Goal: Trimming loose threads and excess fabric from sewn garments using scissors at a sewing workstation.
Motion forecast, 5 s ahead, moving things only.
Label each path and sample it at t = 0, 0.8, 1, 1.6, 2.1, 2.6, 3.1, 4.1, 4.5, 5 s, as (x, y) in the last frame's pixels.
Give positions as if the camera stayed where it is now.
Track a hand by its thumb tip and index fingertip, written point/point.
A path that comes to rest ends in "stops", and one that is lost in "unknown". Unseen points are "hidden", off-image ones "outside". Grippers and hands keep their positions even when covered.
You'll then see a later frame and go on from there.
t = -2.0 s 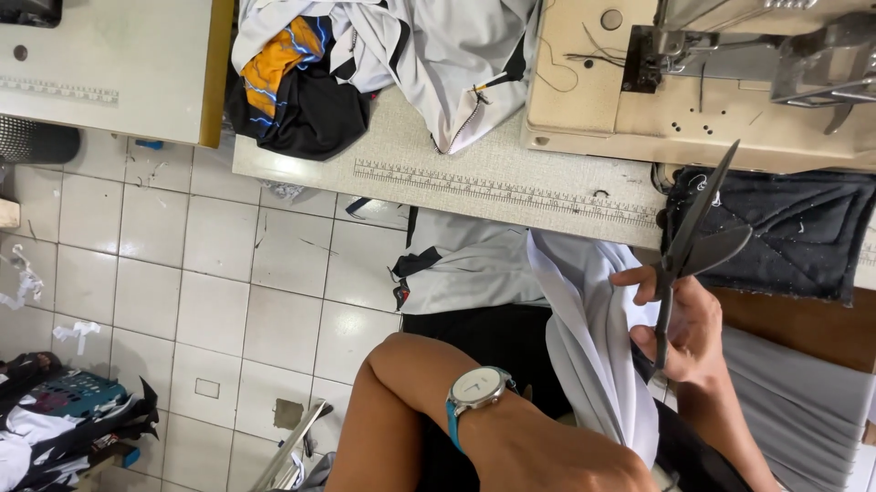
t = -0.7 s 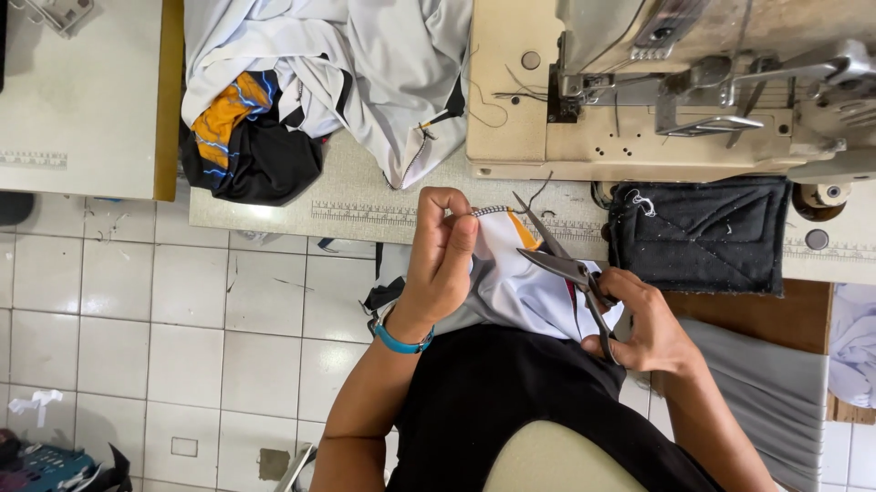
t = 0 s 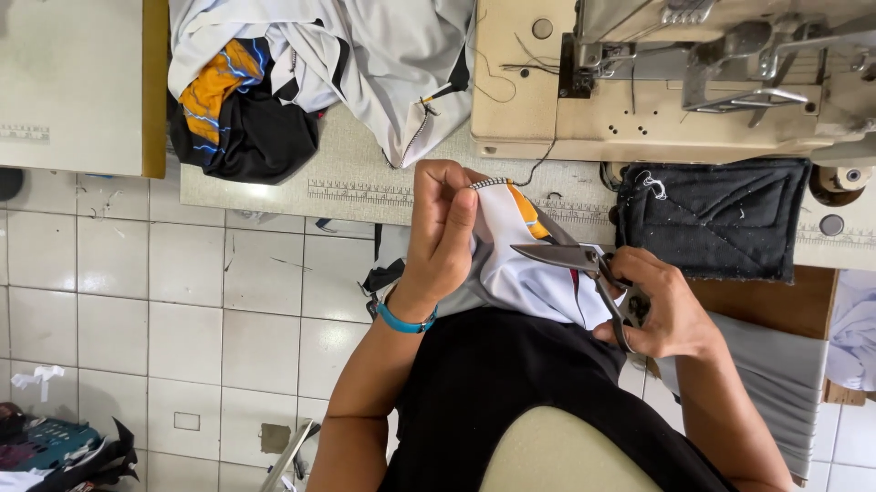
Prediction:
large dark metal scissors: (586, 260) (580, 253) (580, 253) (587, 255) (602, 249) (729, 200) (734, 188) stops
black and orange lightning jersey with white inside: (513, 267) (518, 262) (511, 266) (504, 275) (497, 259) (542, 299) (489, 314) (432, 162) (423, 166) (396, 181)
left hand: (463, 190)/(464, 190) (466, 194)/(467, 194) (467, 197)/(470, 198) (473, 207)/(473, 205) (484, 198)/(484, 196) (539, 240)/(528, 245) (569, 361)/(570, 330) outside (604, 326)/(599, 312) (468, 251)/(460, 227)
right hand: (593, 335)/(615, 295) (586, 327)/(608, 297) (583, 330)/(601, 300) (592, 326)/(594, 297) (614, 321)/(609, 299) (772, 244)/(771, 207) (617, 351)/(593, 344) (790, 344)/(813, 318) (644, 281)/(645, 290) (556, 314)/(547, 317)

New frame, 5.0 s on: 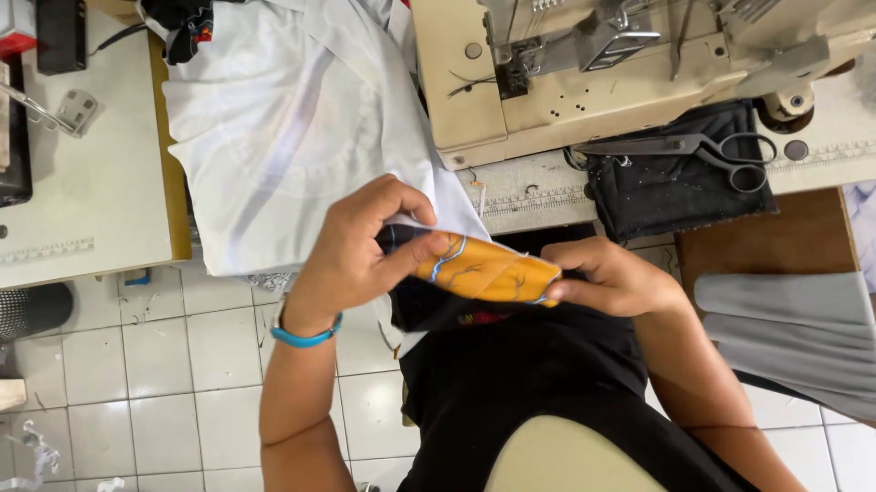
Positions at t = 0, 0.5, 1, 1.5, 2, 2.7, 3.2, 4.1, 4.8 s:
black and orange lightning jersey with white inside: (376, 198) (380, 205) (382, 176) (403, 170) (402, 158) (398, 150) (395, 146) (390, 145) (374, 147)
left hand: (445, 238)/(434, 219) (378, 223)/(398, 203) (408, 180)/(408, 174) (480, 59)/(477, 57) (488, 28)/(482, 18) (516, 29)/(511, 1) (509, 6)/outside outside (445, 275)/(429, 287)
right hand: (547, 285)/(542, 291) (551, 268)/(540, 220) (545, 211)/(538, 199) (545, 202)/(526, 221) (558, 167)/(534, 184) (543, 167)/(533, 190) (543, 162)/(523, 168) (529, 197)/(511, 196) (462, 251)/(450, 239)

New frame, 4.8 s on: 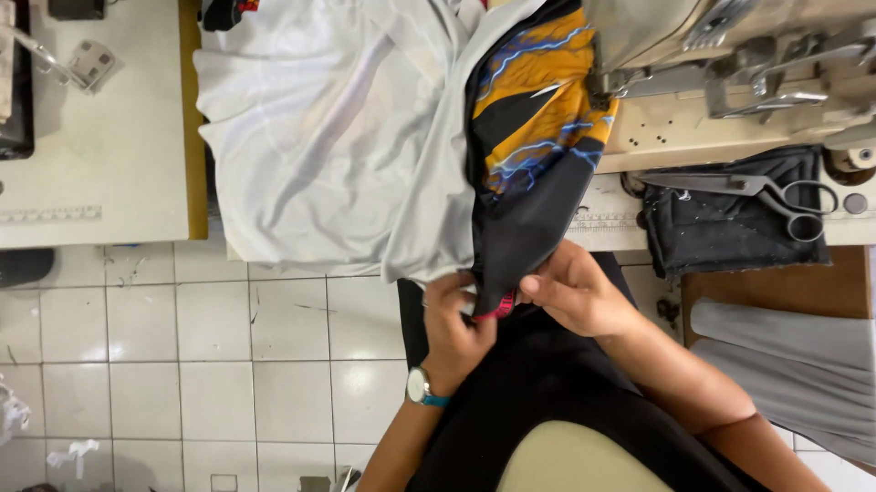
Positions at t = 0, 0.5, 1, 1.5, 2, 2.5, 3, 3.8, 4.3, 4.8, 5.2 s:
black and orange lightning jersey with white inside: (431, 157) (425, 177) (457, 163) (453, 140) (452, 123) (440, 111) (434, 118) (419, 149) (484, 188) (454, 152) (447, 132)
left hand: (487, 295)/(469, 306) (398, 316)/(386, 316) (524, 274)/(527, 244) (609, 204)/(587, 139) (595, 161)/(567, 85) (571, 105)/(554, 21) (574, 238)/(544, 224) (366, 303)/(372, 310) (580, 451)/(586, 447) (606, 223)/(588, 147) (605, 173)/(586, 102)
right hand: (517, 278)/(504, 263) (517, 251)/(511, 211) (599, 315)/(582, 307) (600, 313)/(597, 317) (608, 256)/(607, 263) (607, 188)/(605, 199) (614, 149)/(590, 154) (573, 173)/(572, 150) (603, 383)/(581, 371) (592, 348)/(584, 343) (618, 316)/(589, 307)

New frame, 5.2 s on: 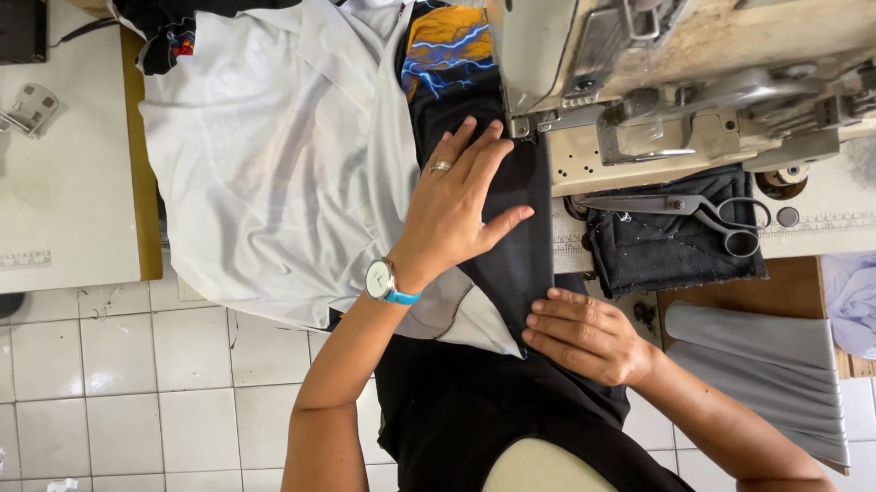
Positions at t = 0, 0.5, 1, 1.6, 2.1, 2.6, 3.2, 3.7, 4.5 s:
black and orange lightning jersey with white inside: (376, 178) (365, 159) (354, 149) (327, 180) (296, 224) (363, 189) (366, 156) (356, 142) (350, 151)
left hand: (538, 208)/(512, 142) (493, 124)/(502, 105) (461, 51)/(464, 37) (314, 327)/(295, 335) (295, 351)/(300, 382) (474, 269)/(470, 236) (528, 204)/(495, 137) (521, 171)/(511, 90) (386, 221)/(374, 223)
right hand: (547, 355)/(525, 343) (535, 275)/(529, 270) (541, 197)/(526, 206) (487, 223)/(475, 174) (385, 302)/(358, 270) (535, 363)/(531, 375) (524, 315)/(527, 320) (541, 240)/(532, 245) (539, 173)/(524, 163)

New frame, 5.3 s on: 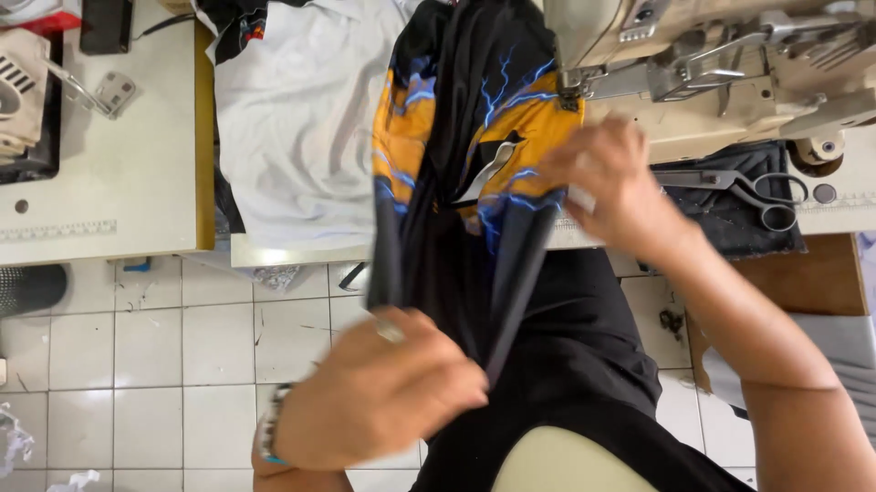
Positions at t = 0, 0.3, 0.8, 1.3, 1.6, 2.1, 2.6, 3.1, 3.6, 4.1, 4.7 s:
black and orange lightning jersey with white inside: (418, 157) (448, 146) (447, 125) (443, 123) (436, 116) (429, 108) (412, 124) (399, 137) (428, 159) (448, 134) (434, 117)
left hand: (474, 373)/(466, 377) (568, 328)/(572, 312) (605, 198)/(575, 141) (550, 156)/(559, 142) (552, 127)/(551, 111) (534, 75)/(540, 64) (501, 218)/(475, 212) (315, 219)/(323, 220) (495, 394)/(493, 373) (573, 187)/(563, 145) (541, 123)/(537, 87)
right hand: (565, 188)/(540, 185) (585, 318)/(556, 309) (594, 318)/(582, 308) (591, 276)/(578, 264) (603, 237)/(575, 238) (574, 176)/(560, 171) (594, 151)/(557, 153) (549, 162)/(539, 124) (522, 307)/(499, 295) (582, 354)/(570, 354) (582, 289)/(572, 283)

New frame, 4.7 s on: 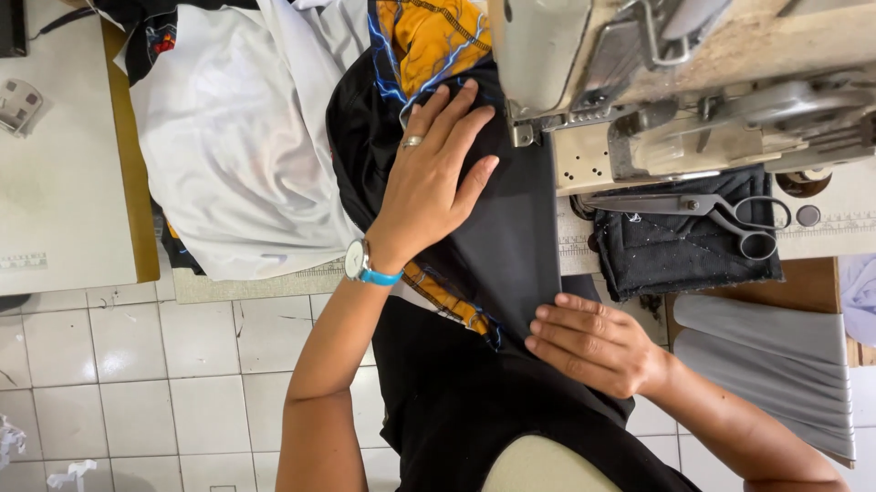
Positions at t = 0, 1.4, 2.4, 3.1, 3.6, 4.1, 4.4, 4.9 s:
large dark metal scissors: (699, 205) (699, 205) (699, 205) (699, 205) (699, 205) (685, 216) (700, 226) (545, 251)
black and orange lightning jersey with white inside: (370, 157) (346, 183) (382, 173) (364, 163) (352, 166) (346, 178) (355, 173) (349, 188)
left hand: (495, 157)/(491, 112) (312, 290)/(298, 278) (526, 227)/(513, 185) (492, 138)/(485, 88) (530, 275)/(505, 265) (404, 231)/(391, 207) (460, 217)/(453, 201) (464, 250)/(461, 247)
right hand: (540, 347)/(529, 342) (515, 194)/(505, 182) (545, 374)/(524, 363) (529, 260)/(518, 258) (542, 201)/(516, 209) (640, 231)/(648, 195) (659, 222)/(642, 211) (511, 249)/(530, 237)

